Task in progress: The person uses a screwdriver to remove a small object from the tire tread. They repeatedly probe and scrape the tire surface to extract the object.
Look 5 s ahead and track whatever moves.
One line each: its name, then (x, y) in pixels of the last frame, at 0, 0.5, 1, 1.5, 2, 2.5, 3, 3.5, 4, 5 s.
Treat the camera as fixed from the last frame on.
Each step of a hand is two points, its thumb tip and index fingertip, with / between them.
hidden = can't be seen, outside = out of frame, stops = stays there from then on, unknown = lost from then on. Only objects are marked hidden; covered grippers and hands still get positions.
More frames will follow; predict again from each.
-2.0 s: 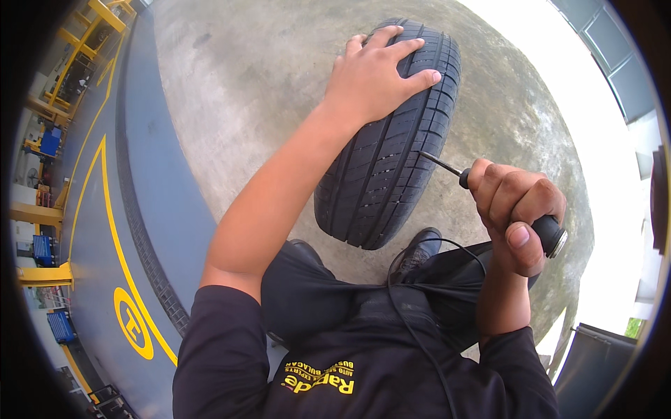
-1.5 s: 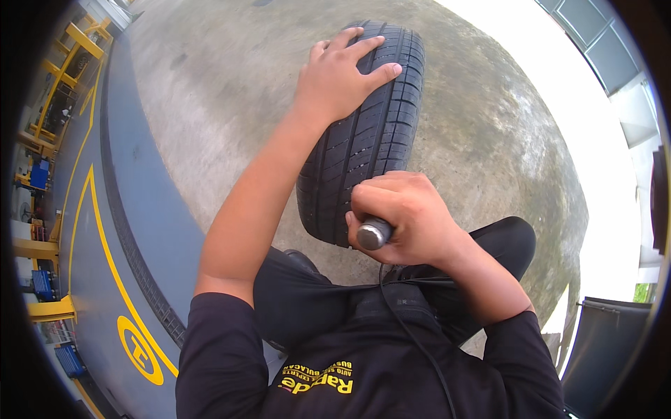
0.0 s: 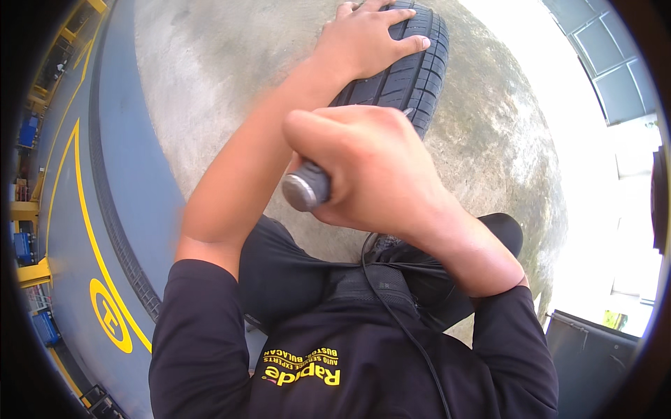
black-handled screwdriver: (325, 176) (487, 124) (485, 107) (473, 90) (488, 97) (331, 170) (370, 210) (394, 195) (456, 106) (466, 81)
black car tire: (388, 94) (368, 113) (368, 112) (358, 111) (372, 110) (389, 99) (378, 98) (375, 101) (373, 109) (376, 112)
left hand: (420, 49)/(407, 11) (414, 39)/(396, 5) (420, 34)/(400, 2) (394, 47)/(393, 6) (418, 38)/(395, 4) (426, 41)/(406, 9) (418, 41)/(400, 9) stops
right hand: (304, 169)/(321, 154) (529, 106)/(526, 123) (550, 95)/(545, 117) (404, 70)/(428, 78) (550, 67)/(548, 93) (307, 198)/(302, 181) (325, 215)/(348, 225) (347, 220)/(373, 229) (525, 101)/(519, 114) (520, 45)/(527, 77)

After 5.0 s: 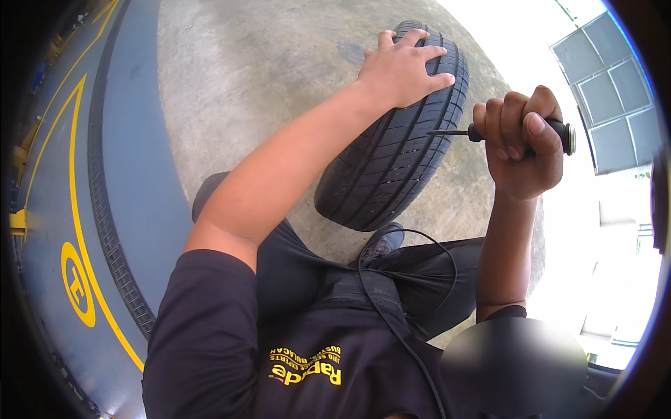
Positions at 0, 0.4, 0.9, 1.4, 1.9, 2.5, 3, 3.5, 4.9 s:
black-handled screwdriver: (493, 133) (468, 153) (475, 175) (512, 179) (474, 154) (490, 175) (486, 149) (480, 150) (501, 155)
left hand: (447, 81)/(437, 49) (445, 74)/(437, 45) (458, 102)/(462, 67) (449, 93)/(451, 60) (463, 103)/(460, 65) (460, 96)/(461, 64) (457, 98)/(460, 66) (463, 101)/(460, 66) (457, 98)/(453, 63)
right hand: (535, 118)/(533, 138) (512, 150)/(507, 163) (459, 196)/(485, 196) (564, 195)/(552, 197) (526, 158)/(520, 167) (455, 159)/(482, 161) (533, 147)/(526, 157) (518, 156)/(511, 158) (551, 156)/(541, 169)

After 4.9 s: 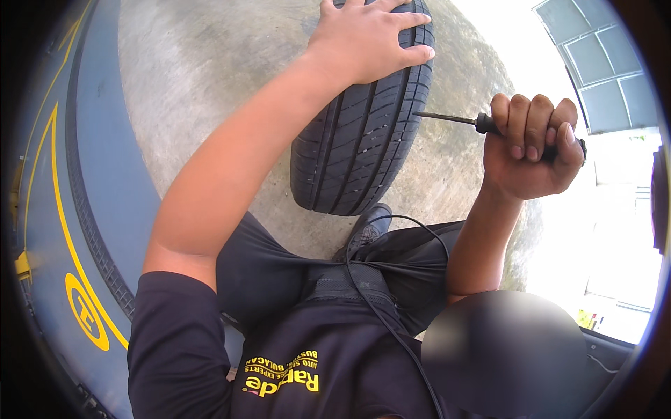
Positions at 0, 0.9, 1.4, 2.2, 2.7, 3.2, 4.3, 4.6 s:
black-handled screwdriver: (497, 127) (500, 140) (527, 138) (437, 175) (446, 156) (451, 139) (455, 140) (446, 160)
black car tire: (363, 107) (367, 111) (362, 100) (319, 102) (322, 105) (324, 110) (329, 115) (325, 119)
left hand: (431, 56)/(422, 15) (437, 55)/(427, 14) (416, 50)/(412, 11) (361, 46)/(360, 5) (366, 45)/(361, 2) (374, 50)/(362, 3) (381, 48)/outside (377, 42)/outside
right hand: (566, 127)/(552, 144) (558, 152)/(544, 164) (586, 141)/(563, 130) (502, 252)/(451, 171) (456, 169)/(465, 157) (462, 135)/(461, 133) (467, 151)/(472, 137) (456, 169)/(463, 158)

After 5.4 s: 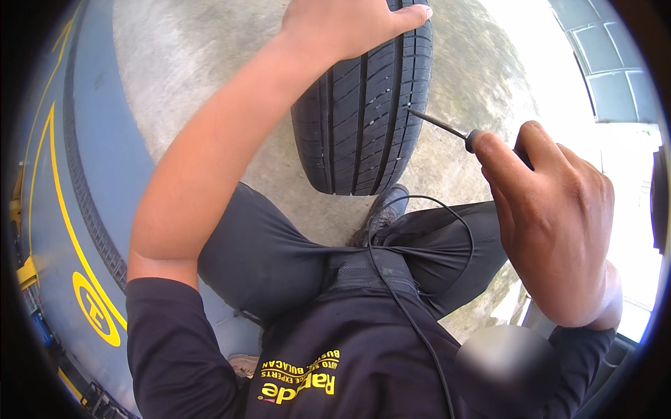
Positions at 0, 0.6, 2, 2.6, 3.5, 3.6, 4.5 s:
black-handled screwdriver: (475, 141) (471, 120) (517, 158) (522, 145) (503, 148) (487, 152) (488, 186)
black car tire: (362, 92) (364, 75) (408, 82) (415, 88) (386, 63) (380, 65) (384, 84)
left hand: (417, 7)/outside outside (478, 19)/outside (483, 19)/outside outside outside (449, 6)/outside
right hand: (504, 170)/(499, 150) (489, 127)/(479, 124) (529, 172)/(531, 154) (530, 152)/(526, 138) (506, 160)/(500, 142) (494, 167)/(485, 149) (498, 202)/(487, 180)

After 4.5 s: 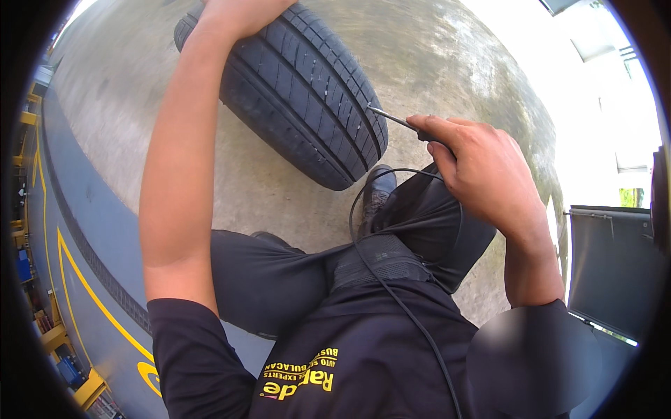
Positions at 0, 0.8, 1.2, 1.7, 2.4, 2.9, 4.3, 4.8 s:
black-handled screwdriver: (421, 132) (402, 115) (426, 116) (433, 100) (422, 110) (398, 119) (395, 93) (417, 156)
black car tire: (288, 92) (297, 78) (304, 83) (302, 78) (297, 80) (275, 97) (284, 96) (311, 84)
left hand: outside outside outside (314, 0)/outside (310, 2)/outside (288, 17)/(286, 9) (303, 13)/(300, 7) (342, 10)/(333, 2)
right hand: (439, 142)/(420, 125) (399, 129)/(408, 97) (434, 123)/(418, 102) (439, 108)/(424, 93) (429, 120)/(413, 100) (413, 128)/(390, 104) (396, 102)/(387, 74) (436, 190)/(416, 139)

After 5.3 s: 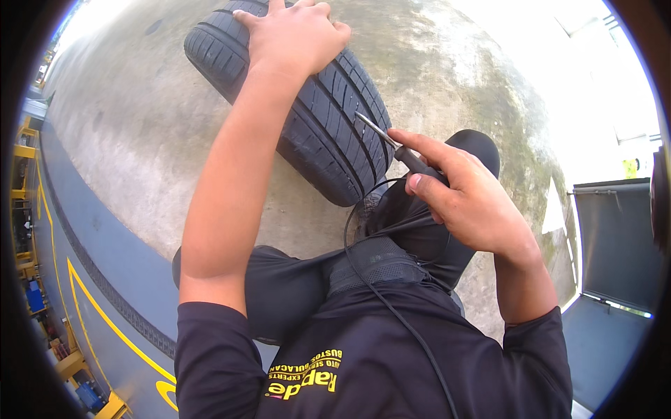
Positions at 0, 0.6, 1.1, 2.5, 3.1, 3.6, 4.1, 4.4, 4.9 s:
black-handled screwdriver: (403, 155) (363, 103) (383, 87) (381, 131) (377, 128) (382, 109) (390, 99) (382, 115) (389, 48)
black car tire: (302, 98) (274, 85) (268, 94) (260, 103) (256, 104) (254, 111) (259, 107) (261, 104) (261, 121)
left hand: (323, 27)/(313, 18) (287, 8)/(271, 2) (277, 21)/(265, 17) (264, 32)/(256, 32) (255, 33)/(252, 36) (245, 40)/(242, 46) (265, 33)/(257, 36) (263, 33)/(258, 35) (264, 49)/(256, 52)
right hand: (415, 180)/(400, 140) (362, 124)/(357, 88) (377, 102)/(377, 72) (405, 152)/(379, 116) (389, 145)/(375, 113) (397, 119)/(370, 103) (417, 104)/(392, 91) (397, 126)/(382, 104) (395, 49)/(380, 36)

